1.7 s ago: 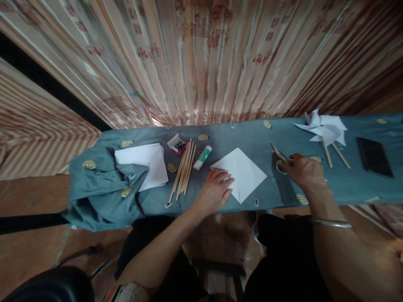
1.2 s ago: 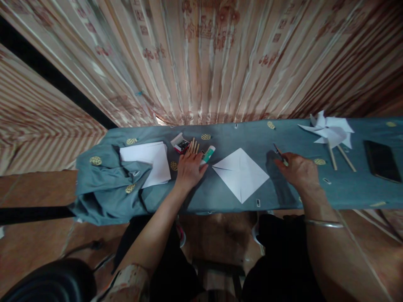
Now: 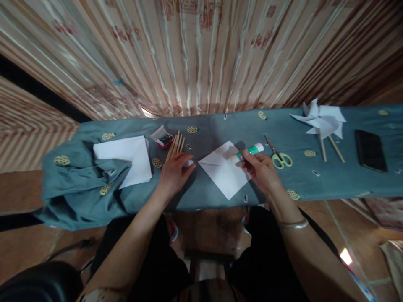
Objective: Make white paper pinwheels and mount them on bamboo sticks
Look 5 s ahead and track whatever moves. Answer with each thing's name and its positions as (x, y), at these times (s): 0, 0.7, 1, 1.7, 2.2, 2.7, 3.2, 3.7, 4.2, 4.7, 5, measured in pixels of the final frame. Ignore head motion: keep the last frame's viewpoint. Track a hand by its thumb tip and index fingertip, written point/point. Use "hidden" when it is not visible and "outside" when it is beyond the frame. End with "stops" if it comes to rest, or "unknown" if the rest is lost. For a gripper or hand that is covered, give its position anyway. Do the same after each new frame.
green and white glue stick: (249, 152) (243, 156) (241, 156) (246, 154) (244, 156) (240, 156) (235, 157) (235, 160) (237, 161) (240, 160) (240, 159)
left hand: (194, 165)/(194, 158) (198, 167)/(198, 158) (229, 191)/(232, 176) (233, 194)/(233, 176) stops
right hand: (242, 151)/(241, 156) (233, 161)/(235, 163) (230, 162)/(235, 163) (235, 158)/(238, 160) (233, 160)/(236, 160) (229, 162)/(233, 161) (226, 163)/(230, 163) (227, 166)/(229, 164) (230, 168)/(231, 165) (232, 167)/(233, 164) (232, 166)/(233, 163)

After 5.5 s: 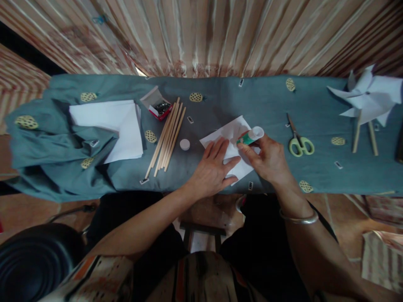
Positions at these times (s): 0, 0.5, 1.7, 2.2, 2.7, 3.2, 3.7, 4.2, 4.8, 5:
green and white glue stick: (251, 137) (247, 137) (248, 143) (251, 141) (273, 130) (252, 130) (220, 126) (210, 136) (210, 145) (207, 151)
white glue stick cap: (184, 144) (184, 144) (184, 144) (184, 144) (184, 144) (184, 144) (186, 139) (184, 133) (190, 143) (188, 150)
right hand: (239, 145)/(241, 142) (236, 145)/(238, 142) (238, 151)/(238, 147) (240, 149)/(242, 144) (272, 126)/(262, 128) (256, 123)/(250, 127) (227, 125)/(226, 125) (213, 138)/(216, 132) (208, 146)/(210, 139) (204, 151)/(205, 147)

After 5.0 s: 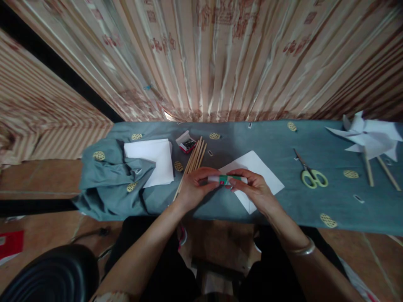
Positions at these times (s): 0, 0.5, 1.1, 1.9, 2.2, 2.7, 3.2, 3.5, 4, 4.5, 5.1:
green and white glue stick: (229, 180) (190, 159) (183, 163) stops
white glue stick cap: (213, 179) (173, 168) (176, 173) (178, 178) stops
left hand: (220, 184)/(221, 176) (185, 167)/(187, 160) (180, 174)/(179, 166) (240, 205)/(245, 198) (241, 199)/(244, 195) (242, 188)/(243, 188) (244, 187)/(244, 184) stops
right hand: (228, 180)/(226, 176) (232, 179)/(229, 170) (240, 184)/(235, 178) (265, 182)/(259, 179) (267, 193)/(255, 187) (255, 195)/(253, 191) (253, 187)/(251, 191) (255, 188)/(252, 190) (261, 191)/(251, 183) (260, 191)/(250, 181) (257, 189)/(248, 178)

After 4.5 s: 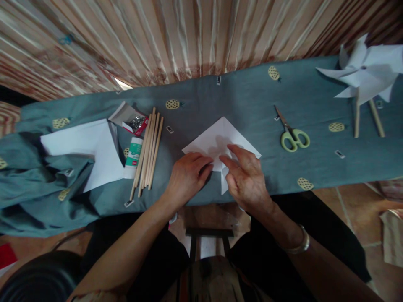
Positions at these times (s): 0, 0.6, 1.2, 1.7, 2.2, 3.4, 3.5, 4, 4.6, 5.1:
white paper square with diagonal slits: (222, 153) (222, 153) (222, 151) (222, 154) (213, 153) (219, 156) stops
left hand: (211, 165)/(212, 164) (211, 165)/(212, 164) (217, 172)/(216, 170) (215, 171)/(218, 168) (207, 170)/(212, 165) (220, 186)/(225, 174) (219, 186)/(228, 176) (219, 184)/(224, 178) stops
right hand: (231, 169)/(219, 159) (228, 167)/(218, 156) (219, 164)/(209, 157) (246, 146)/(240, 127) (245, 151)/(237, 140) (229, 167)/(225, 166) (228, 165)/(225, 166) (227, 163)/(227, 165) (226, 163)/(226, 164) (226, 164)/(215, 158)

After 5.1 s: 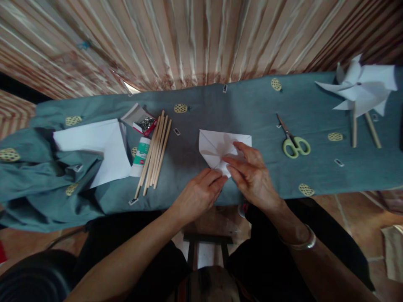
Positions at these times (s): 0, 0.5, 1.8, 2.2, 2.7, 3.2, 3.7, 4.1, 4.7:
white paper square with diagonal slits: (224, 157) (224, 157) (222, 154) (216, 153) (213, 156) (213, 155) (211, 155) stops
left hand: (223, 186)/(228, 180) (223, 187)/(227, 182) (212, 178)/(217, 173) (192, 163)/(202, 159) (217, 183)/(214, 178) (212, 180)/(211, 180) (213, 182)/(214, 175) (214, 184)/(216, 178) (213, 183)/(215, 180)
right hand: (230, 166)/(220, 160) (233, 171)/(217, 160) (245, 147)/(237, 135) (246, 152)/(241, 138) (245, 160)/(235, 151) (245, 166)/(230, 166) (226, 164)/(221, 165) (216, 161)/(215, 162) (213, 160)/(211, 161)

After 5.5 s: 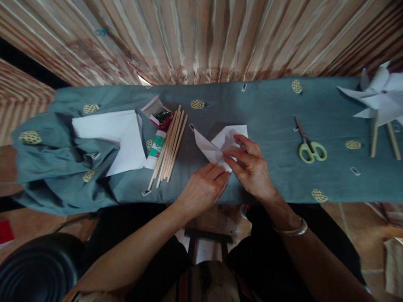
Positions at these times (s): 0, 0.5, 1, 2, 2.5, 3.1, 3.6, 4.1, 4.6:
white paper square with diagonal slits: (225, 152) (225, 151) (224, 149) (223, 150) (223, 149) (224, 151) (229, 153) (233, 157) (236, 153)
left hand: (228, 180)/(228, 178) (228, 180)/(228, 178) (226, 180)/(226, 179) (226, 179)/(225, 180) (225, 180)/(226, 178) (222, 179)/(227, 175) (209, 167)/(216, 165) (235, 183)/(232, 176) (230, 179)/(230, 179)
right hand: (228, 158)/(221, 155) (230, 165)/(218, 155) (231, 163)/(219, 155) (226, 164)/(218, 152) (233, 161)/(218, 151) (235, 134)/(226, 120) (257, 145)/(252, 137) (266, 155)/(261, 142) (259, 157)/(257, 144)

